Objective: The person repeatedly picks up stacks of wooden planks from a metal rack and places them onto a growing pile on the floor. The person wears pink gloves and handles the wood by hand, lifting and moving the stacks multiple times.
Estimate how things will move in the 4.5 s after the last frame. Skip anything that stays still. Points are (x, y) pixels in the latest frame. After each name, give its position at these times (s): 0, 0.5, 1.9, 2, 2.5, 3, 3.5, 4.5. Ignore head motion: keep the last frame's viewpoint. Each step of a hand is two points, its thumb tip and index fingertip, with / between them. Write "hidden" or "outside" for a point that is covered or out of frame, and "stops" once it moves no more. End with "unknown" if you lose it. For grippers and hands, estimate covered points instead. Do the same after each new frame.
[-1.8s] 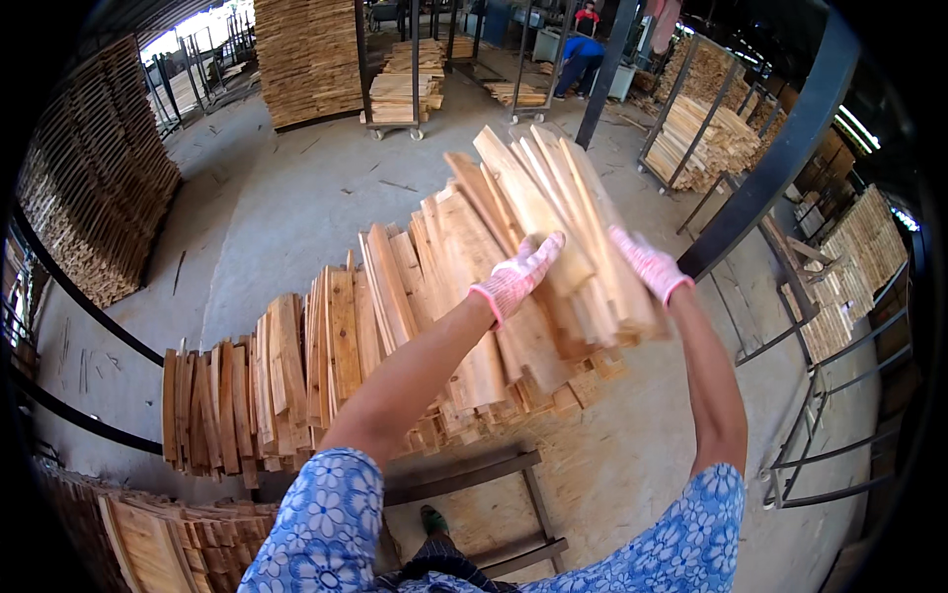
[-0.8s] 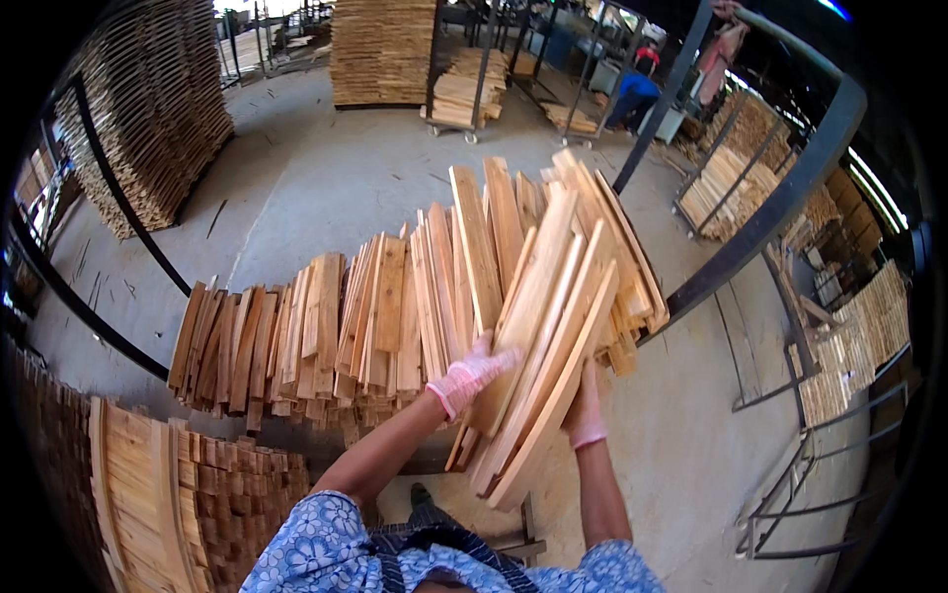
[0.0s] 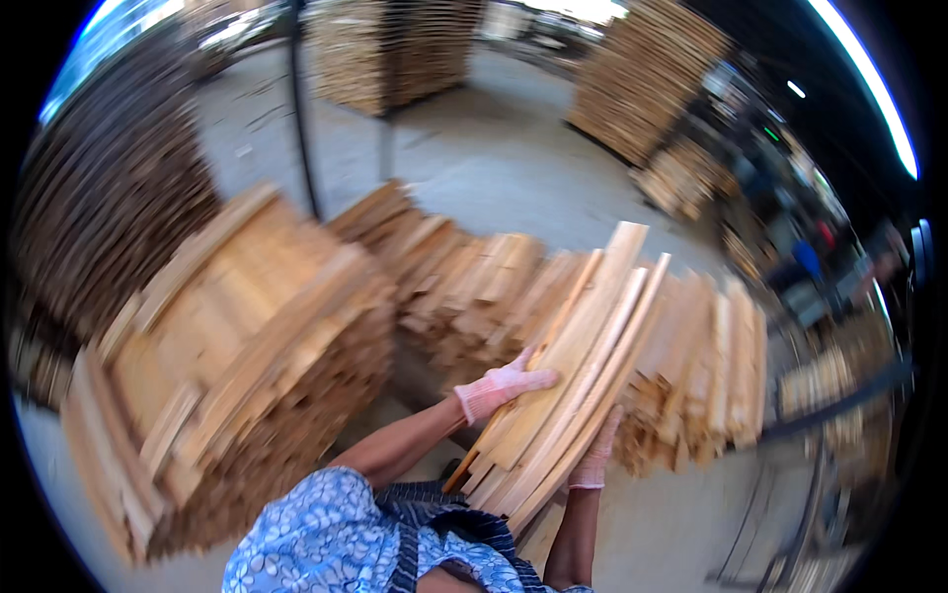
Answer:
bundle of wooden planks: (566, 378) (462, 328) (383, 353) (396, 334) (396, 334) (396, 334) (396, 334) (396, 326)
wide pale wooden plank: hidden hidden (270, 463) (270, 463) (272, 452) (264, 471) (250, 489) (228, 507)
pale wooden plank: hidden hidden (315, 559) (287, 560) (290, 512) (256, 537) (251, 544) (251, 544)
left hand: (552, 381)/(532, 350) (477, 370)/(397, 340) (247, 504)/(201, 487) (242, 496)/(203, 479) (296, 433)/(249, 415) (183, 562)/(175, 568) (183, 555)/(161, 556) (206, 482)/(197, 472)
right hand: (622, 414)/(596, 392) (524, 319)/(495, 292) (322, 362)/(319, 318) (295, 401)/(296, 345) (297, 412)/(298, 357) (255, 444)/(258, 389) (290, 394)/(281, 329) (383, 288)/(390, 275)

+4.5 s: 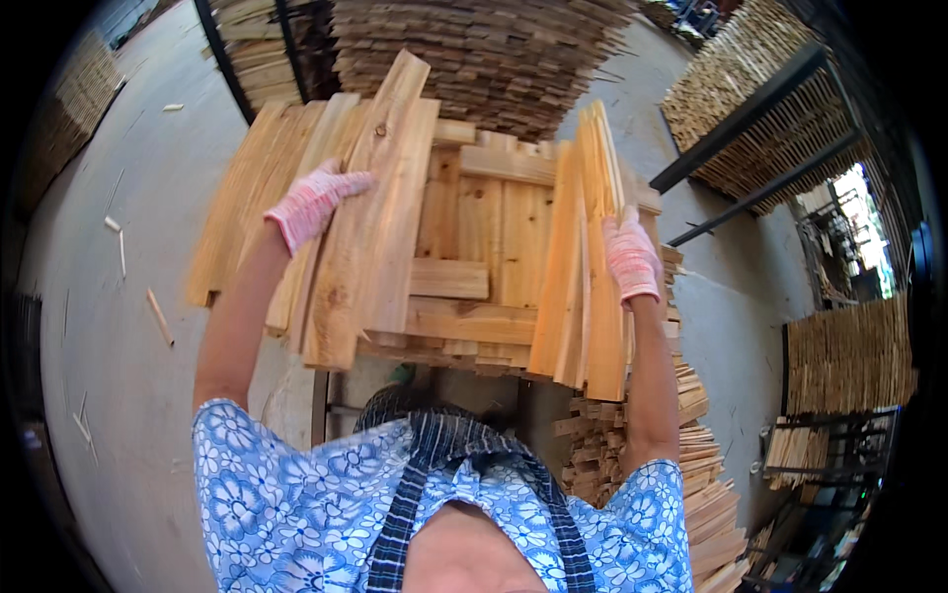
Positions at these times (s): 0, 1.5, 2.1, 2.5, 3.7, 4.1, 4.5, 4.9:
bundle of wooden planks: (592, 252) (623, 273) (640, 271) (640, 271) (640, 271) hidden hidden hidden
wide pale wooden plank: (360, 208) (353, 234) stops
bunch of narrow wooden strips: hidden (317, 226) (327, 242) (201, 221) (267, 227) (272, 359) (333, 338) (325, 377)
narrow wooden slat: hidden hidden hidden hidden (592, 215) (412, 206) (402, 201) (392, 72)
left hand: (375, 176)/(362, 170) (323, 243)/(305, 206) (347, 226)/(331, 182) (219, 192)/(220, 170) (273, 218)/(257, 196) (248, 342)/(257, 330) (338, 345)/(309, 317) (332, 364)/(349, 371)
right hand: (610, 223)/(618, 223) (595, 233)/(627, 205) (534, 218)/(535, 205) (543, 234)/(574, 210) (577, 230)/(597, 190) (419, 230)/(409, 183) (398, 225)/(391, 177) (372, 87)/(373, 59)

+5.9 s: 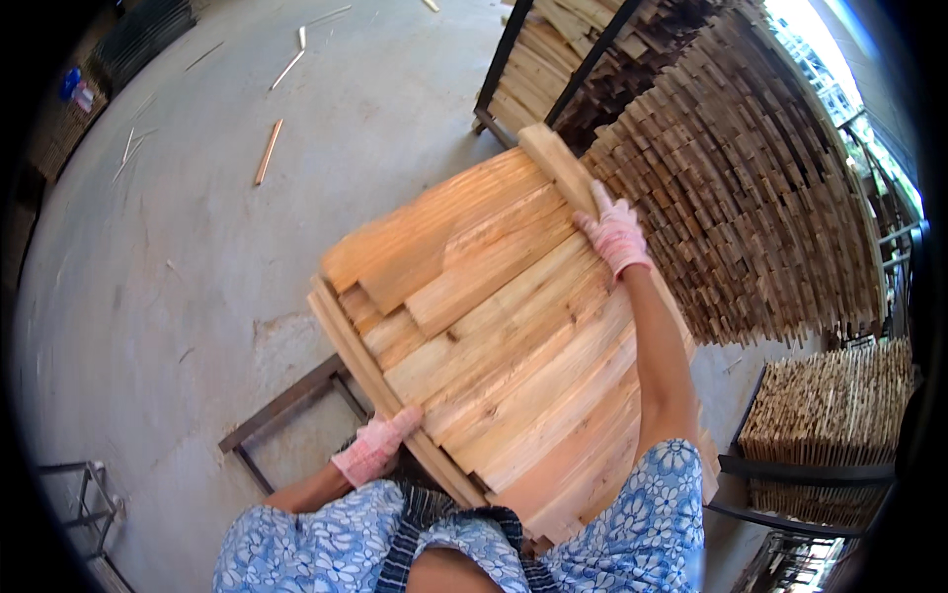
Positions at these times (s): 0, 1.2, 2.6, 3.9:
bunch of narrow wooden strips: (388, 403) (398, 438) (490, 445) hidden
narrow wooden slat: (610, 230) (620, 257) stops
left hand: (412, 416)/(412, 415) (396, 400)/(411, 386) (515, 416)/(562, 373) outside
right hand: (576, 218)/(598, 184) (570, 444)/(605, 409) (636, 505)/(648, 498) outside

